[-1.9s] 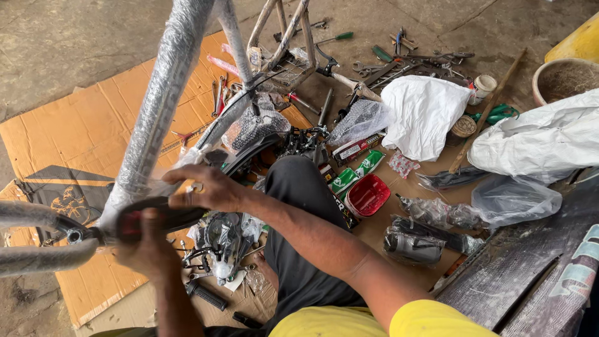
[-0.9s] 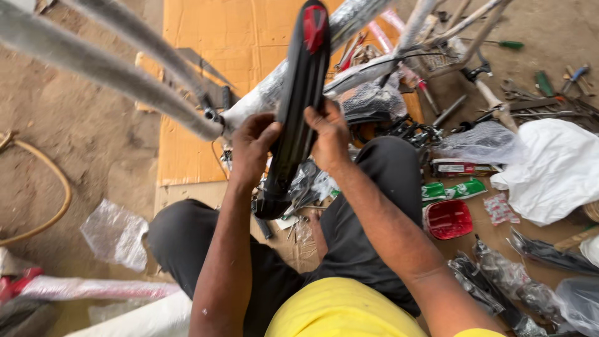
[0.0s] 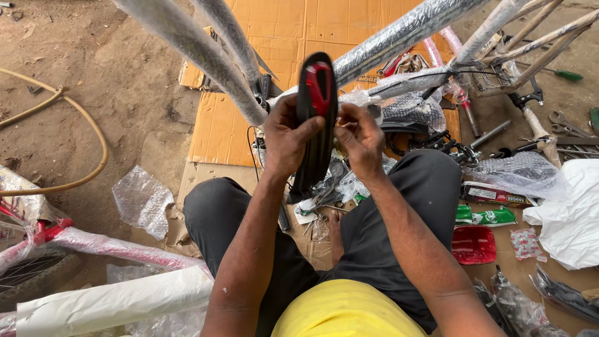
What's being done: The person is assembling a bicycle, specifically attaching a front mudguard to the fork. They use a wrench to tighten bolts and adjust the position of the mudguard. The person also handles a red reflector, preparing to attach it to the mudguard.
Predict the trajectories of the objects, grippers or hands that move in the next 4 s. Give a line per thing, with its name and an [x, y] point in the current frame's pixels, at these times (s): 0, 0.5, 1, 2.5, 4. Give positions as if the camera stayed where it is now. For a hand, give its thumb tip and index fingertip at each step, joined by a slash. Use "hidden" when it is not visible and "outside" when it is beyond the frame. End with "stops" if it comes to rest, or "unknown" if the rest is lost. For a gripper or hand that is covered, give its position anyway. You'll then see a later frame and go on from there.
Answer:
black plastic mudguard: [315, 126] [341, 133] [338, 137] [325, 135] [332, 145]
red reflector: [318, 86] [348, 96] [344, 95] [322, 111] [342, 125]
left hand: [320, 118]/[312, 101] [345, 126]/[342, 114] [340, 125]/[338, 111] [299, 109]/[318, 103] [330, 116]/[330, 108]
right hand: [337, 130]/[338, 111] [362, 115]/[362, 98] [360, 117]/[358, 101] [316, 134]/[334, 107] [336, 133]/[345, 115]

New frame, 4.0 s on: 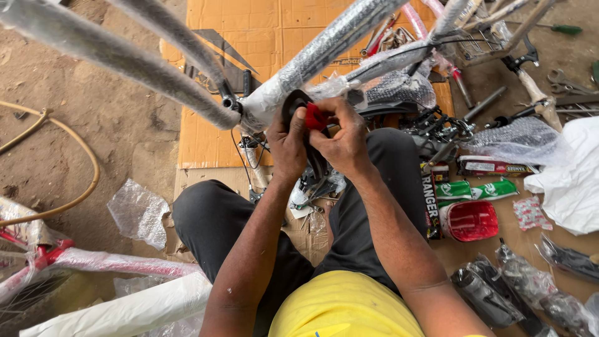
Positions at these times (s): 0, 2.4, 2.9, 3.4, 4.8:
black plastic mudguard: hidden [290, 75] [273, 64] [296, 70] [282, 69]
red reflector: [315, 118] hidden [403, 35] [389, 120] [374, 135]
left hand: [301, 112]/[302, 102] [332, 125]/[334, 71] [313, 98]/[313, 55] [354, 108]/[344, 67] [289, 91]/[321, 68]

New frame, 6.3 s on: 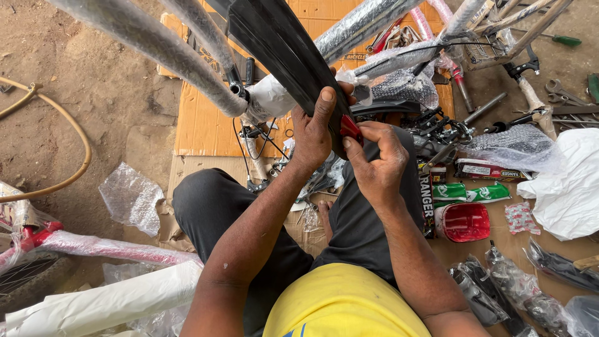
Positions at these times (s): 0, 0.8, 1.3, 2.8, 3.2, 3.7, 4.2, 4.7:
black plastic mudguard: [284, 58] [309, 64] [300, 105] [289, 155] [280, 164] [272, 155] [270, 154] [267, 148]
red reflector: [349, 128] [382, 130] [412, 141] [293, 127] [276, 135] [257, 137] [248, 131] [243, 133]
left hand: [326, 94]/[334, 77] [357, 125]/[360, 123] [397, 148]/[394, 110] [278, 132]/[281, 121] [259, 135]/[260, 122] [266, 145]/[259, 130] [258, 133]/[248, 128] [251, 134]/[241, 132]
right hand: [346, 139]/[357, 130] [363, 143]/[390, 101] [421, 155]/[420, 127] [302, 143]/[300, 108] [286, 149]/[289, 118] [262, 159]/[269, 134] [256, 158]/[265, 136] [254, 159]/[264, 145]

